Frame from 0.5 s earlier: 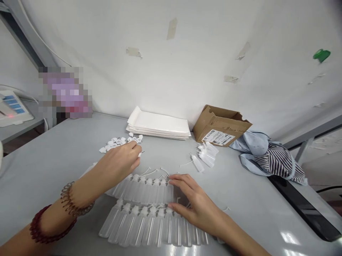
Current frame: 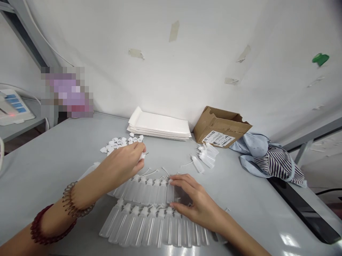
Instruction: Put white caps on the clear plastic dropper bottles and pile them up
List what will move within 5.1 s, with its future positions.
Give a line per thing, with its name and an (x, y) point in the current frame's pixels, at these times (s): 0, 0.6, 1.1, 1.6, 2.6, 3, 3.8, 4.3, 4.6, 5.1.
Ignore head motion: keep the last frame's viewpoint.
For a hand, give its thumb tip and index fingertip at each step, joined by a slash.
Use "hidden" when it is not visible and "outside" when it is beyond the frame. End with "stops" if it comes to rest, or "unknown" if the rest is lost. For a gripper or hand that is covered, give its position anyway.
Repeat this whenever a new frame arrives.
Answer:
clear plastic dropper bottle: (170, 193) (175, 192) (175, 198) (174, 196) (177, 189) (181, 190) (186, 187) (184, 190) (184, 191) (186, 194)
white needle-tip cap: (143, 156) (165, 174) (171, 175) (170, 175) (168, 179) (170, 182) (173, 183) (175, 185) (177, 186) (175, 188)
left hand: (141, 157)/(142, 157) (167, 174)/(172, 167) (173, 173)/(175, 169) (174, 175)/(175, 171) (172, 177)/(171, 185) (174, 181)/(172, 188) (173, 186)/(181, 184) (178, 190)/(177, 186) (180, 186)/(175, 197) (176, 188)/(173, 196)
right hand: (173, 204)/(169, 185) (179, 204)/(176, 183) (180, 213)/(175, 187) (182, 211)/(176, 189) (195, 202)/(173, 201) (189, 203)/(178, 190) (188, 198)/(181, 182) (189, 195)/(179, 180) (192, 194)/(182, 182) (189, 199)/(178, 184)

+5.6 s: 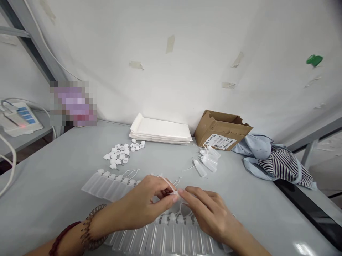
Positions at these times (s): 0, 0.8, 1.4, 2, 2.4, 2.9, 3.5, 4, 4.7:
clear plastic dropper bottle: (182, 198) (186, 201) (189, 199) (188, 202) (188, 199) (188, 197) (188, 196) (199, 175) (209, 167)
white needle-tip cap: (175, 194) (177, 197) (178, 198) (178, 198) (179, 197) (179, 197) (180, 195) (193, 169) (205, 160)
left hand: (178, 196)/(176, 207) (179, 197)/(169, 218) (176, 200)/(172, 212) (178, 203)/(168, 215) (177, 201)/(170, 213) (177, 199)/(172, 204) (174, 196)/(174, 199) (155, 158)/(160, 156) (139, 138)/(140, 144)
right hand: (199, 199)/(180, 193) (190, 204)/(179, 192) (190, 208)/(181, 193) (192, 203)/(183, 193) (192, 204)/(182, 193) (187, 201)/(179, 196) (185, 198)/(188, 209) (198, 176)/(201, 186) (205, 163)/(208, 168)

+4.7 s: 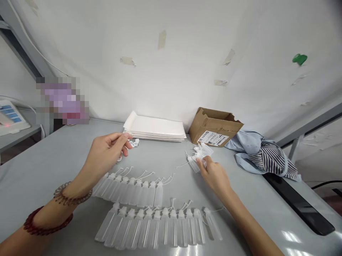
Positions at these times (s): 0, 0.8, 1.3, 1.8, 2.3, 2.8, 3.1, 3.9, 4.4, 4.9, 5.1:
clear plastic dropper bottle: (202, 163) (194, 163) stops
white needle-tip cap: (198, 156) (191, 158) stops
clear plastic dropper bottle: (159, 195) (159, 195) (159, 195) (159, 195) (158, 195) (160, 190) (162, 189) (165, 184) (162, 191) (161, 193) (161, 194)
white needle-tip cap: hidden (118, 157) (123, 159) (125, 158) (127, 158) (130, 157) (133, 158) (152, 166) (155, 169) (155, 170) (157, 172)
left hand: (131, 135)/(132, 141) (120, 153)/(117, 158) (122, 157)/(121, 162) (124, 159)/(124, 164) (128, 158)/(128, 163) (134, 156)/(134, 161) (137, 158)/(138, 161) (156, 165)/(153, 167) (158, 164)/(160, 165) (157, 161)/(158, 170) (158, 164)/(159, 173)
right hand: (199, 159)/(201, 164) (191, 164)/(194, 169) (186, 172)/(188, 173) (165, 194)/(161, 194) (160, 206)/(155, 186) (163, 201)/(156, 181) (167, 198)/(158, 179) (170, 195)/(162, 173) (168, 203)/(158, 181) (169, 205)/(157, 184) (170, 206)/(158, 185)

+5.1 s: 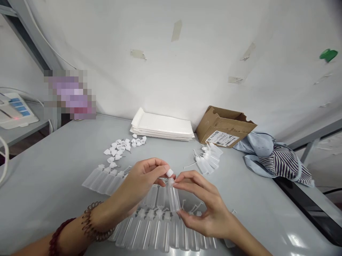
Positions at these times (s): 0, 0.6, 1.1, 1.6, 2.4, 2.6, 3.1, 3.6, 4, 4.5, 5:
clear plastic dropper bottle: (174, 196) (175, 196) (174, 196) (176, 194) (182, 187) (183, 183) (183, 186) (181, 187) (183, 189) stops
white needle-tip cap: (169, 173) (171, 177) (168, 179) (168, 179) (172, 176) (172, 179) (171, 177) (172, 180) (172, 184) (174, 185) (171, 185)
left hand: (170, 164)/(171, 173) (173, 167)/(173, 176) (172, 170)/(170, 180) (175, 178)/(174, 179) (176, 175)/(175, 176) (178, 178)/(177, 178) (178, 178)/(177, 178) (177, 179)/(172, 185) (176, 190)/(177, 188) (175, 187)/(183, 188) (178, 193)/(172, 191)
right hand: (183, 209)/(173, 187) (183, 207)/(174, 185) (183, 209)/(174, 193) (186, 204)/(175, 193) (187, 202)/(179, 193) (189, 193)/(181, 187) (184, 196)/(176, 180) (183, 196)/(177, 180) (183, 196)/(177, 193) (187, 189)/(185, 204) (185, 193)/(179, 193)

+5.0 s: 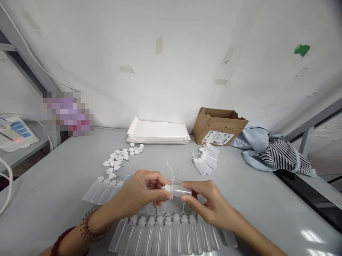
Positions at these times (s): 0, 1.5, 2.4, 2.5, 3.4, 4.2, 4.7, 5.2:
white needle-tip cap: (168, 189) (173, 183) (173, 187) (173, 187) (172, 187) (172, 187) (174, 189) (173, 192)
left hand: (174, 197)/(169, 196) (177, 192)/(174, 180) (168, 191)/(176, 190) (169, 191)/(176, 189) (175, 191)/(174, 191) (171, 176)/(166, 200) (174, 194)/(173, 195) (177, 187)/(172, 210)
right hand: (181, 196)/(177, 197) (187, 180)/(194, 199) (187, 182)/(195, 199) (187, 182)/(195, 200) (185, 184)/(183, 198) (185, 189)/(183, 197) (186, 187)/(184, 196) (187, 192)/(182, 192)

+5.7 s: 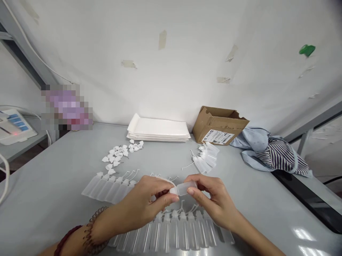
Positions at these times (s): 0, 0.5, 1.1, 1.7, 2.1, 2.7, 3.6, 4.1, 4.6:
clear plastic dropper bottle: (185, 188) (184, 189) (184, 190) (202, 165) stops
white needle-tip cap: (174, 191) (173, 191) (174, 190) (195, 160) stops
clear plastic dropper bottle: (226, 235) (226, 235) (226, 235) (226, 235) (226, 235) (226, 235) (226, 235) (227, 223) (222, 207)
white needle-tip cap: hidden hidden hidden hidden hidden (113, 160) (118, 166) (118, 169) (123, 164)
left hand: (178, 194)/(164, 211) (172, 195)/(174, 196) (167, 192)/(172, 194) (129, 150)/(133, 148) unknown
right hand: (188, 187)/(184, 193) (186, 185)/(184, 193) (182, 189)/(184, 200) (205, 157)/(210, 172) (206, 157)/(210, 164) (206, 158)/(208, 159) (235, 241)/(213, 204) (233, 233)/(215, 215) (228, 219)/(214, 204)

